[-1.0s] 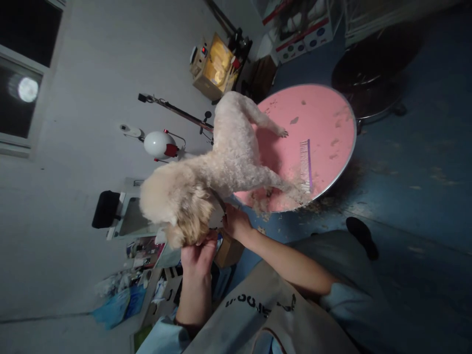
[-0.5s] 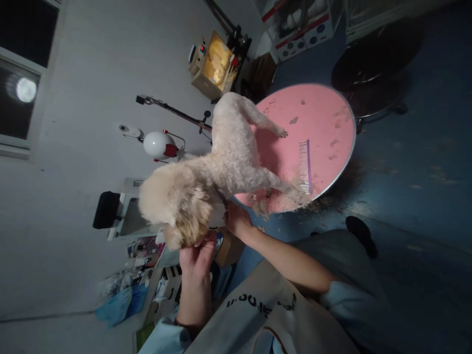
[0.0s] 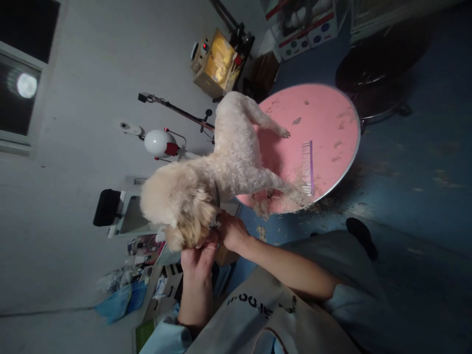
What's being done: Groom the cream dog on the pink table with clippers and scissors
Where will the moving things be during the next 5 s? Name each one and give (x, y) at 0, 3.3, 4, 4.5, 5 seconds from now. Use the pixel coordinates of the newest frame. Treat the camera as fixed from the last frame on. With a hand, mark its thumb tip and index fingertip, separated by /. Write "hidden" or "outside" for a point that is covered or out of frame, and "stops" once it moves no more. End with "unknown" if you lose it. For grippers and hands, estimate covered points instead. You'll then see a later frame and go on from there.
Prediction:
curved metal grooming scissors: (218, 206) (243, 193) (247, 188) (301, 172) (309, 161)
purple grooming comb: (309, 168) (309, 168) (309, 168) (309, 168) (310, 158)
left hand: (191, 222)/(193, 233) (192, 220)/(197, 217) (192, 225)/(195, 221) unknown
right hand: (215, 229)/(215, 214) (249, 213)/(246, 203) (258, 208)/(254, 200) (299, 175)/(308, 178) (307, 164)/(310, 171)

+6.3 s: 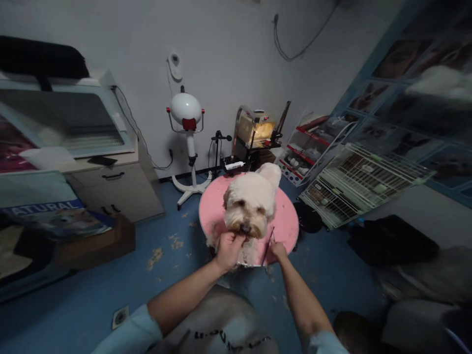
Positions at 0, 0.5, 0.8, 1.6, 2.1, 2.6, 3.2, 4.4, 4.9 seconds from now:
curved metal grooming scissors: (273, 240) (272, 231) (274, 225) (271, 214) (273, 214) (271, 215) (273, 214) (271, 210) (266, 249)
purple grooming comb: (268, 247) (260, 252) (260, 252) (260, 252) (260, 252) (260, 252) (260, 252) (260, 252) (266, 238)
right hand: (266, 230)/(268, 244) (286, 250)/(275, 235) (293, 236)/(283, 229) (292, 224)/(283, 214) (293, 222)/(283, 213) (293, 218)/(284, 210) (304, 219)/(290, 208) (302, 216)/(287, 205) (263, 235)/(267, 248)

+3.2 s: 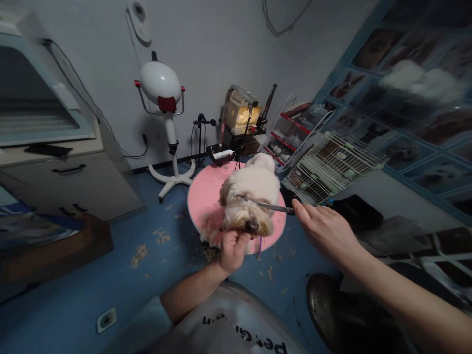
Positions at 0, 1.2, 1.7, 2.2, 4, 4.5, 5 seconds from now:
curved metal grooming scissors: (277, 208) (276, 206) (264, 239) (264, 237) (243, 292) (253, 282) (273, 230)
purple grooming comb: (259, 247) (259, 247) (266, 230) (267, 227) (254, 234) (246, 255) (257, 235)
right hand: (310, 213)/(295, 202) (310, 211)/(294, 200) (260, 226)/(265, 238) (263, 229)/(263, 241) (250, 270)/(243, 265) (254, 274)/(244, 267) (266, 223)/(268, 231)

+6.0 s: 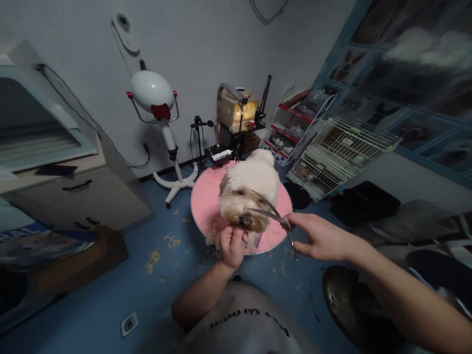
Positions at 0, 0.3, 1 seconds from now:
curved metal grooming scissors: (279, 218) (275, 227) (268, 216)
right hand: (295, 237)/(286, 233) (288, 244)/(280, 242) (270, 229)/(265, 225)

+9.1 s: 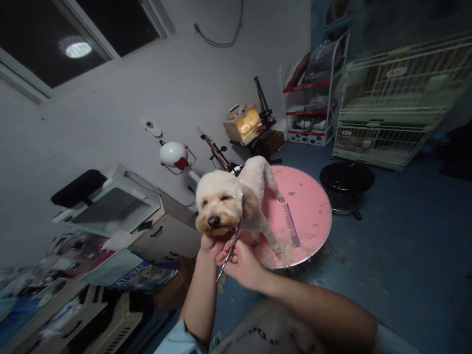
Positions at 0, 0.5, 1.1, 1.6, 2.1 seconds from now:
curved metal grooming scissors: (234, 241) (237, 238) (242, 235) (242, 238) (237, 235)
left hand: (211, 218)/(226, 213) (215, 219)/(223, 209) (220, 219)/(226, 208) stops
right hand: (217, 270)/(225, 254) (231, 245)/(231, 234) (239, 241)/(236, 231) (236, 241)/(235, 229) (229, 244)/(230, 238)

